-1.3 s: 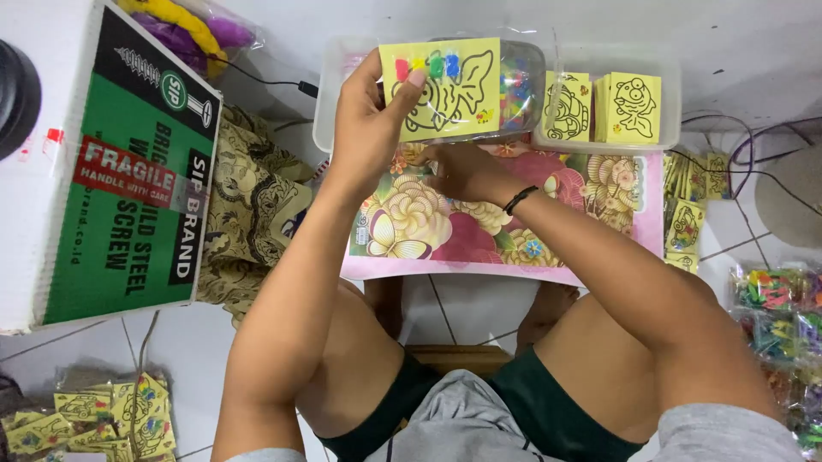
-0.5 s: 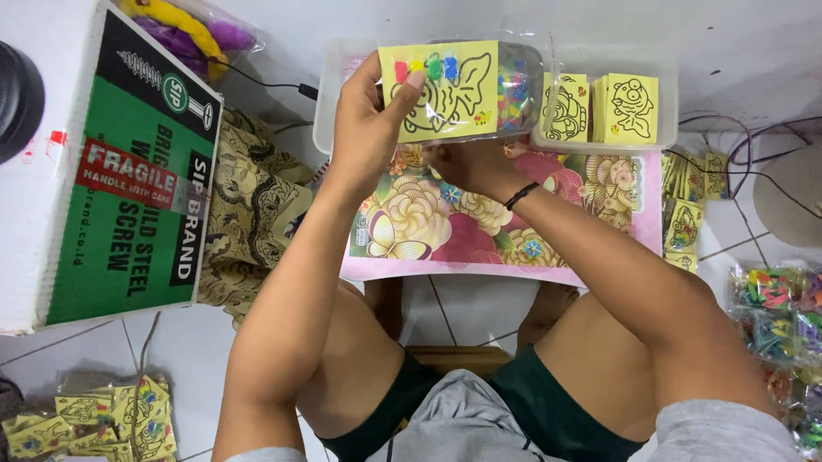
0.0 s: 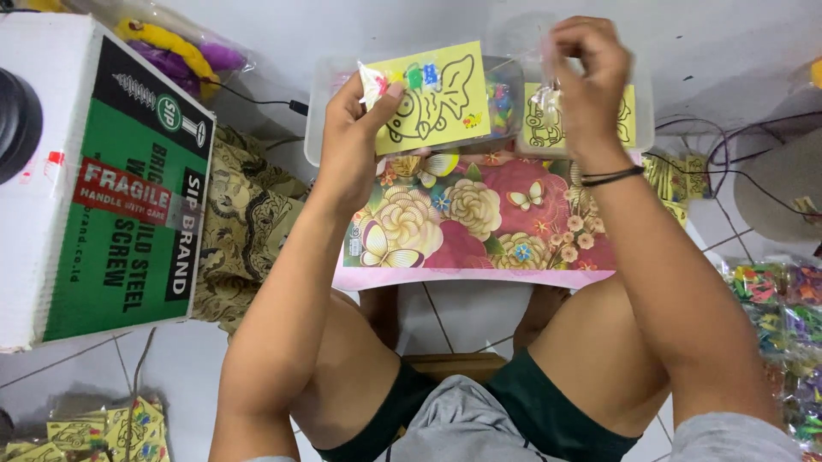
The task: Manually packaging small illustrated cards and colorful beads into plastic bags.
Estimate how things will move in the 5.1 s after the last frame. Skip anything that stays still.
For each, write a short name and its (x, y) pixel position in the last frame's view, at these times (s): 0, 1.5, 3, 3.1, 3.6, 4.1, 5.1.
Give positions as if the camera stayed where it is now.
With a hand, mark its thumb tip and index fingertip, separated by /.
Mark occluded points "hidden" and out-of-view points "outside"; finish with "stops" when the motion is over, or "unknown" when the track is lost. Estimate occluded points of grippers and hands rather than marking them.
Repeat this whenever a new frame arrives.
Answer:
bagged yellow fish card with beads: (428, 98) (455, 113) (458, 116) (459, 117) (459, 119) (462, 117) (450, 97)
left hand: (396, 90)/(404, 82) (452, 135)/(437, 103) (451, 135)/(431, 110) (451, 134)/(431, 109) (451, 134)/(434, 109) (443, 127)/(437, 105) (433, 121)/(423, 106)
right hand: (540, 48)/(546, 45) (559, 70)/(511, 71) (491, 154)/(469, 129) (487, 155)/(468, 131) (485, 156)/(473, 145) (489, 154)/(477, 135) (504, 115)/(536, 55)

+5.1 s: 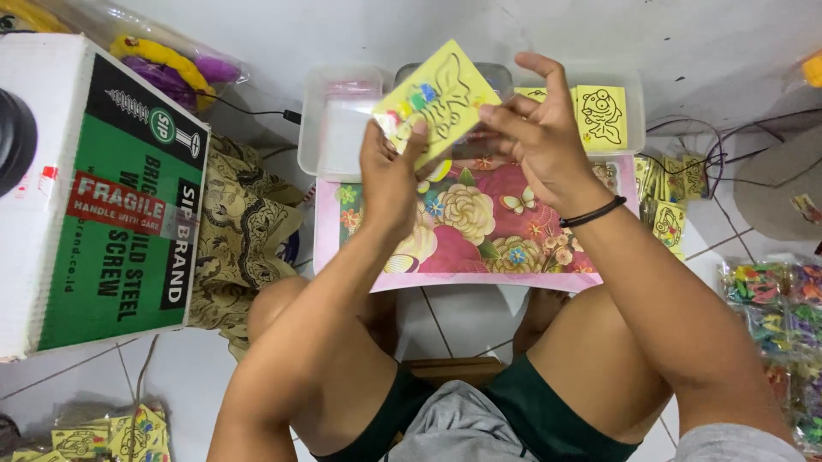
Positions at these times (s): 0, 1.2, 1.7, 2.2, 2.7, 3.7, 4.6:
bagged yellow fish card with beads: (435, 103) (467, 152) (461, 144) (472, 158) (467, 152) (469, 141) (476, 134)
left hand: (419, 127)/(410, 112) (432, 122)/(444, 108) (421, 122)/(428, 102) (426, 120)/(435, 131) (431, 128)/(427, 134) (434, 117)/(428, 127) (433, 129)/(417, 94)
right hand: (488, 119)/(518, 59) (511, 121)/(503, 97) (505, 117)/(498, 101) (506, 115)/(504, 114) (507, 133)/(491, 96) (493, 160)/(487, 72) (510, 113)/(513, 55)

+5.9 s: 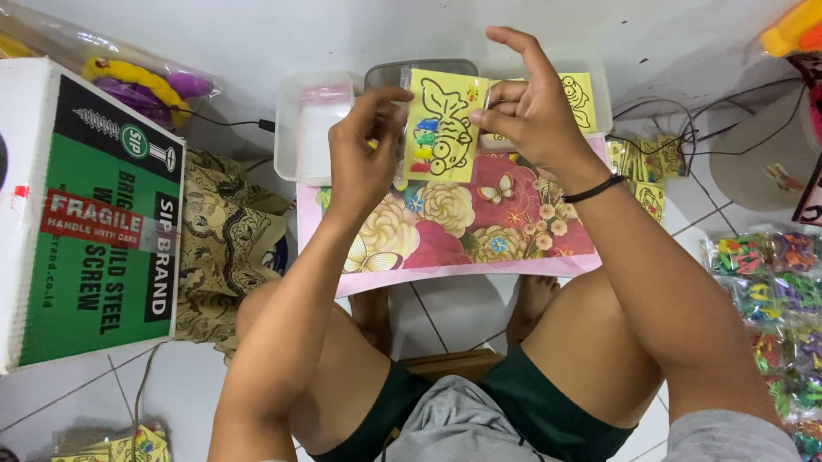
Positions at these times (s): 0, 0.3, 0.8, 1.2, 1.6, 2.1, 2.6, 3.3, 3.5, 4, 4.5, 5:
bagged yellow fish card with beads: (443, 126) (476, 128) (578, 129) (723, 207) (671, 279) (642, 313) (628, 304) (615, 310) (617, 309) (610, 310) (649, 329) hidden
left hand: (401, 117)/(411, 99) (418, 148)/(429, 90) (485, 162)/(478, 114) (520, 177)/(543, 142) (559, 204)/(564, 203) (544, 201)/(548, 204) (543, 198)/(546, 201) (530, 192)/(535, 194) (531, 196)/(534, 196) (529, 196)/(532, 196) (503, 163)/(507, 155) (377, 210)/(376, 206)
right hand: (477, 125)/(491, 33) (501, 115)/(512, 40) (601, 101)/(611, 96) (745, 195)/(752, 177) (688, 271)/(688, 267) (669, 315)/(669, 313) (658, 292)/(647, 291) (647, 299)/(636, 294) (657, 300)/(644, 293) (629, 304)/(624, 292) (726, 195)/(723, 178) (450, 140)/(435, 139)

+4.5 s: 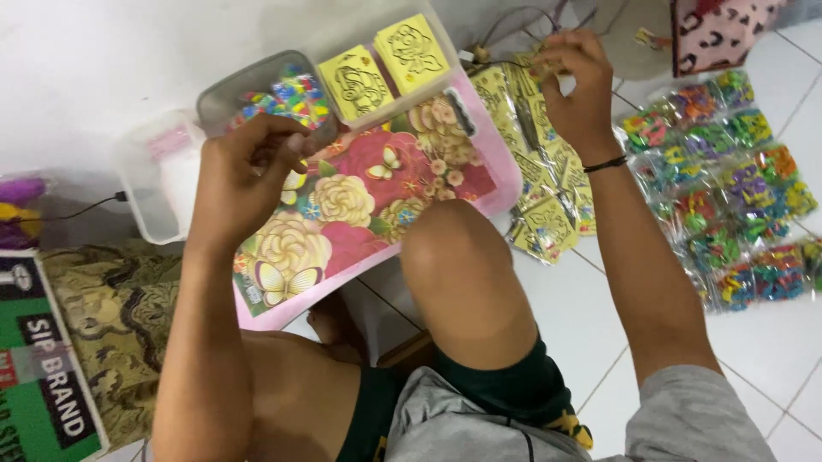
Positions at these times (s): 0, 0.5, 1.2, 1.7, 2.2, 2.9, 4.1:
clear plastic bag: hidden hidden (175, 196) (169, 188) (220, 127) (258, 115) (257, 127)
left hand: (298, 144)/(301, 134) (252, 236)/(253, 232) (285, 253)/(277, 268) (299, 235)/(289, 239) (229, 173)/(242, 171) (245, 126)/(249, 134) (268, 160)/(253, 141)
right hand: (548, 77)/(534, 63) (260, 142)/(249, 148) (187, 180)/(195, 181) (163, 178)/(175, 176) (216, 107)/(203, 98) (325, 91)/(291, 92) (285, 118)/(289, 125)

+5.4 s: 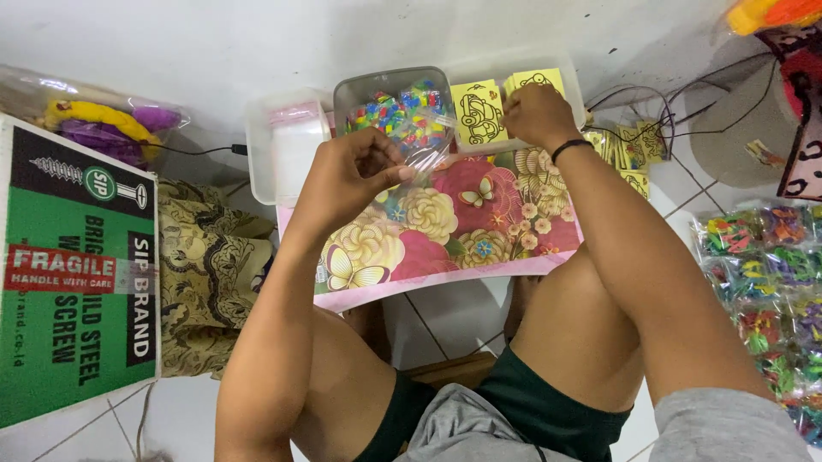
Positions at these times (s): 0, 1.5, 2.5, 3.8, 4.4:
clear plastic bag: (421, 157) (410, 165) (409, 173) (416, 192) (416, 164)
yellow fish card: (539, 92) (513, 60) (451, 118) (443, 156) (420, 166)
left hand: (413, 176)/(397, 169) (404, 174)/(396, 168) (401, 161)/(405, 182) (412, 165)/(412, 135) (405, 168)/(392, 156)
right hand: (505, 120)/(505, 120) (548, 39)/(533, 23) (477, 101)/(481, 47) (491, 163)/(465, 170) (446, 150)/(442, 125)

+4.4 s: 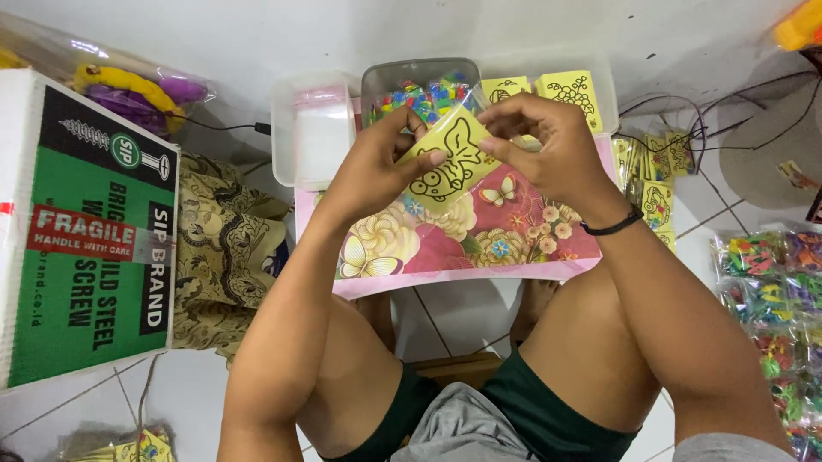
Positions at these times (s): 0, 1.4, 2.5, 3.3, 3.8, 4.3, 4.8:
clear plastic bag: (450, 157) (460, 116) (394, 96) (419, 101) (438, 135) (447, 142) (454, 150)
yellow fish card: (451, 158) (443, 122) (380, 103) (397, 109) (417, 136) (426, 146) (436, 153)
small packet of colorful beads: hidden hidden hidden (514, 84) (499, 117) (466, 117) (449, 133)
left hand: (438, 159)/(425, 146) (421, 132)/(420, 110) (362, 112)/(355, 91) (378, 114)/(374, 98) (395, 135)/(392, 101) (405, 147)/(410, 125) (410, 143)/(416, 137)
right hand: (483, 144)/(481, 118) (508, 110)/(507, 104) (422, 113)/(411, 104) (529, 76)/(517, 76) (509, 113)/(496, 109) (476, 131)/(505, 96) (458, 150)/(474, 138)

